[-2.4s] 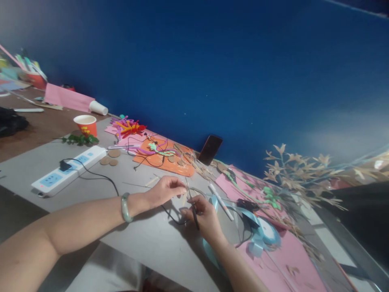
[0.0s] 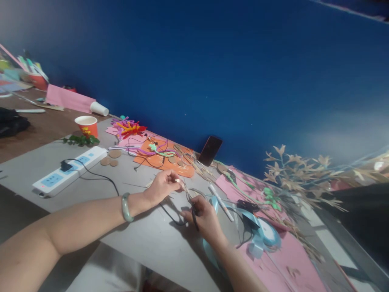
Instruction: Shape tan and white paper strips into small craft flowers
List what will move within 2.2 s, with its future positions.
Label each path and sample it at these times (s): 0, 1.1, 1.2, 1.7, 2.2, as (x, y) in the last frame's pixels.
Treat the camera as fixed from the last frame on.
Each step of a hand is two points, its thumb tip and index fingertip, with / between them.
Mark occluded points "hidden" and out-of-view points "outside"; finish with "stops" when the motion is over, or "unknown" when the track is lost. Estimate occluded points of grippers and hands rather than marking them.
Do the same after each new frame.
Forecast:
black-handled scissors: (191, 207) (195, 205) (197, 202) (201, 203) (203, 201)
small tan paper strip: (182, 184) (182, 185) (184, 189) (190, 199) (192, 197)
left hand: (183, 185)/(178, 181) (185, 184)/(180, 182) (186, 187)/(183, 186) (186, 202)/(189, 197) (191, 199)/(186, 199)
right hand: (182, 212)/(191, 206) (184, 208)/(193, 205) (186, 207)/(195, 201) (191, 204)/(197, 197) (191, 203)/(198, 197)

